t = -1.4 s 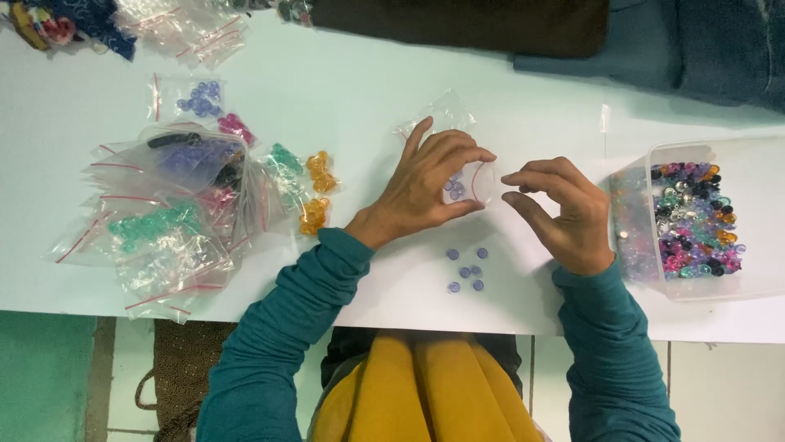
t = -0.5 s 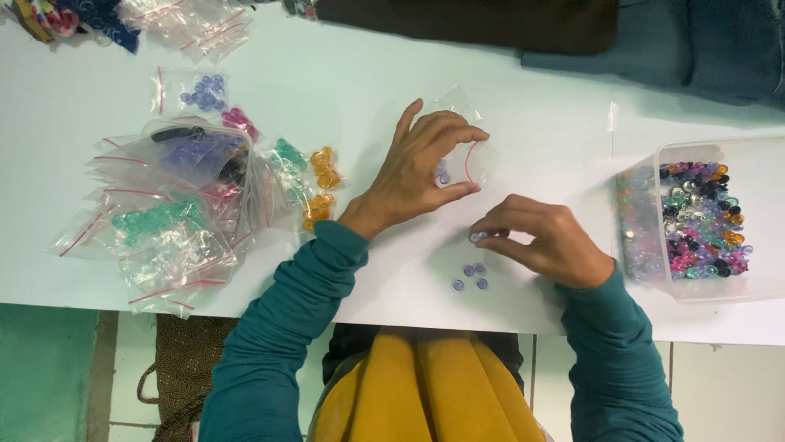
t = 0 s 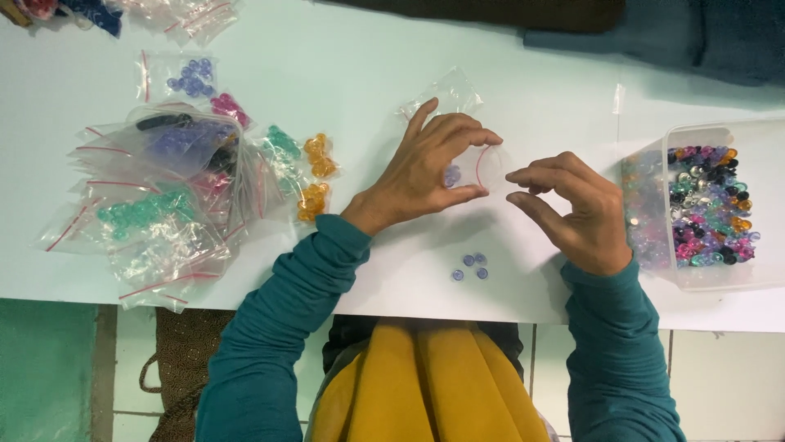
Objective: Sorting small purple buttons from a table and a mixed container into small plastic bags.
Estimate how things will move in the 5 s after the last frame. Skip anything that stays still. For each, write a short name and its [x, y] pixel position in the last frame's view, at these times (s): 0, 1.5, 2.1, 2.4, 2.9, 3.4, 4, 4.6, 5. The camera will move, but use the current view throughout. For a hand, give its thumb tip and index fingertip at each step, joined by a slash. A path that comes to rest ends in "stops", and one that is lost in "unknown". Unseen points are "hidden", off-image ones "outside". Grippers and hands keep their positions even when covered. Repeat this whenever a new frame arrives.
small zip bag of purple buttons: [470, 169] [472, 178] [454, 153] [476, 179] [473, 157] [498, 136] [507, 146] [509, 144] [505, 153]
pair of purple buttons: [462, 268] [462, 268] [461, 271] [519, 197] hidden hidden hidden hidden hidden
left hand: [489, 192]/[495, 140] [490, 200]/[501, 148] [476, 177]/[479, 121] [491, 203]/[501, 149] [496, 172]/[468, 126] [486, 160]/[481, 120] [490, 172]/[493, 131] [496, 163]/[494, 144] [492, 158]/[490, 151]
right hand: [509, 194]/[512, 178] [519, 203]/[518, 194] [461, 284]/[453, 278] [515, 205]/[516, 187] [486, 197]/[503, 156] [505, 139]/[500, 133] [500, 156]/[499, 144] [496, 158]/[494, 149] [497, 157]/[494, 154]

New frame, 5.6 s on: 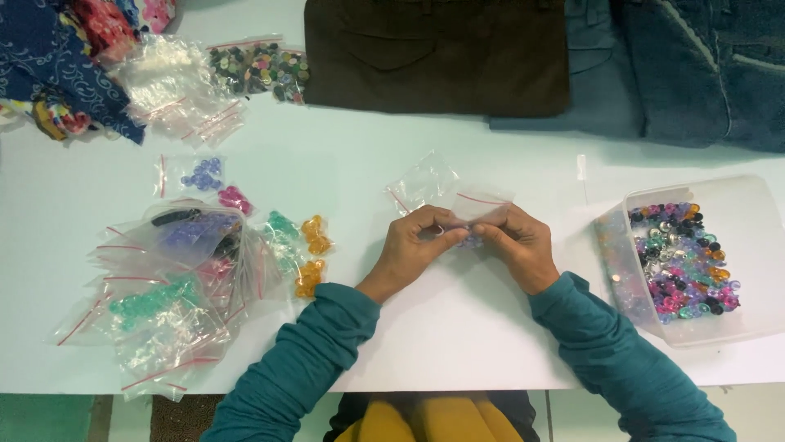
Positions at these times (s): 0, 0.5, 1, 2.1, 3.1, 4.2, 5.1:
small zip bag of purple buttons: [476, 221] [477, 225] [479, 229] [470, 236] [457, 239] [286, 253] [298, 241]
left hand: [466, 234]/[461, 227] [469, 239]/[463, 237] [471, 241]/[463, 241] [467, 245]/[461, 231] [455, 233]/[453, 234] [323, 323]/[323, 310] [337, 326]/[342, 307]
right hand: [475, 223]/[474, 232] [477, 225]/[475, 232] [482, 222]/[480, 224] [478, 232]/[476, 231] [456, 252]/[454, 247] [289, 260]/[275, 244] [350, 241]/[337, 224]

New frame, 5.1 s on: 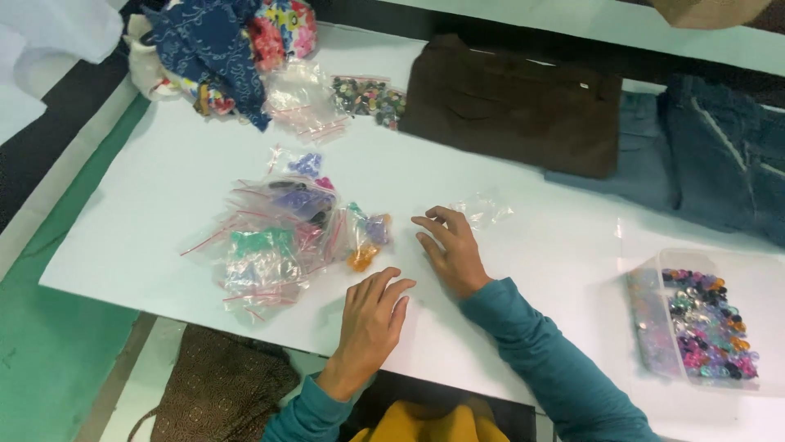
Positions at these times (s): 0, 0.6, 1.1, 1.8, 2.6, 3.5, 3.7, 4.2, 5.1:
left hand: [402, 299]/[411, 283] [632, 320]/[641, 316] [665, 320]/[666, 308] [691, 307]/[692, 307] [694, 337]/[695, 338] [533, 289]/[536, 280] [583, 290]/[586, 280] [650, 303]/[660, 304] [645, 289]/[657, 281]
right hand: [422, 235]/[416, 219] [689, 326]/[685, 314] [714, 366]/[708, 329] [724, 335]/[719, 327] [718, 360]/[717, 346] [560, 302]/[560, 290] [592, 332]/[596, 314] [675, 345]/[673, 340] [703, 331]/[704, 324]

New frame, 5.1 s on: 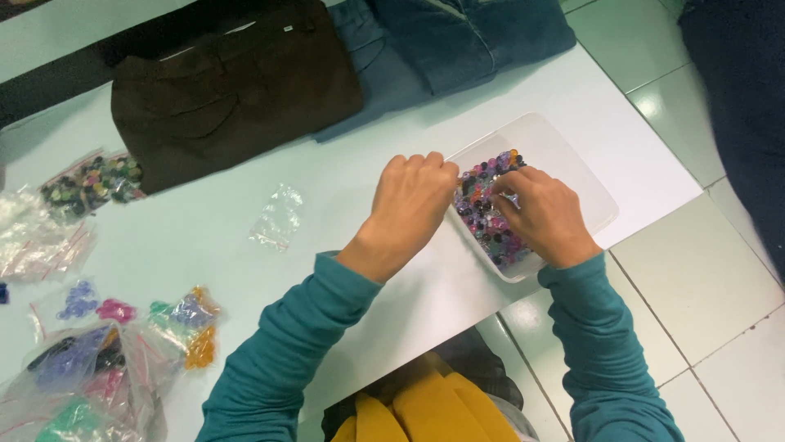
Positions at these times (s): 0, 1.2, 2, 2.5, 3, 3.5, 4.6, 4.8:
small purple button: hidden hidden hidden [486, 191] [392, 279] hidden hidden hidden
left hand: [438, 195]/[438, 184] [447, 229]/[455, 218] [488, 207]/[486, 211] [447, 212]/[449, 204] [368, 291]/[368, 285] [389, 271]/[389, 260] [495, 226]/[496, 228] [491, 218]/[497, 222]
right hand: [498, 197]/[496, 190] [502, 229]/[495, 220] [514, 216]/[512, 215] [496, 198]/[492, 188] [400, 276]/[390, 272] [440, 292]/[428, 286] [511, 242]/[516, 240] [515, 245]/[520, 239]

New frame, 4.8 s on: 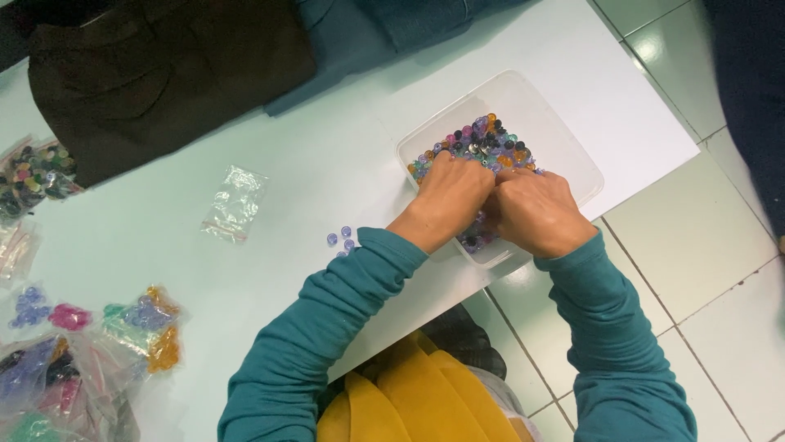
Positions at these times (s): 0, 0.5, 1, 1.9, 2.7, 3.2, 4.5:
small purple button: hidden hidden [414, 281] hidden hidden hidden [359, 288]
left hand: [466, 192]/[471, 196] [453, 200]/[451, 188] [355, 287]/[352, 274] [394, 260]/[394, 249] [464, 196]/[468, 208] [467, 204]/[470, 206] [339, 320]/[334, 312]
right hand: [489, 222]/[496, 215] [470, 211]/[478, 203] [412, 288]/[403, 278] [461, 241]/[449, 233] [490, 229]/[502, 224] [489, 227]/[497, 220] [383, 307]/[381, 306]

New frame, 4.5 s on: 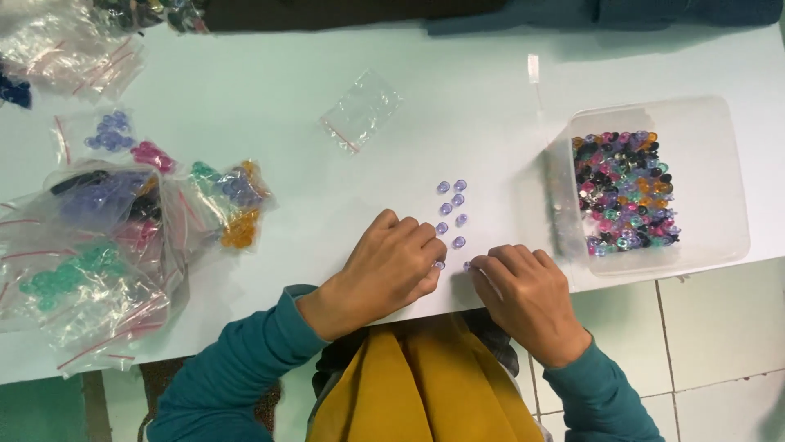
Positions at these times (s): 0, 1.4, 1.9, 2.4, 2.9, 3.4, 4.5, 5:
empty clear zip bag: [361, 112] [361, 112] [365, 107] [434, 98] [431, 133] [447, 128] [445, 129] [432, 130]
small purple button: [469, 266] [452, 265] stops
left hand: [439, 265]/[435, 255] [422, 235]/[424, 223] [362, 149]/[354, 119] [422, 96]/[425, 104] [420, 116]/[429, 110] [428, 125]/[431, 116] [452, 156]/[444, 119] [446, 156]/[441, 108]
right hand: [477, 270]/[477, 267] [472, 238]/[475, 236] [439, 175]/[439, 171] [427, 149]/[437, 123] [432, 156]/[434, 134] [463, 135]/[459, 114] [450, 146]/[448, 142] [455, 146]/[447, 136]

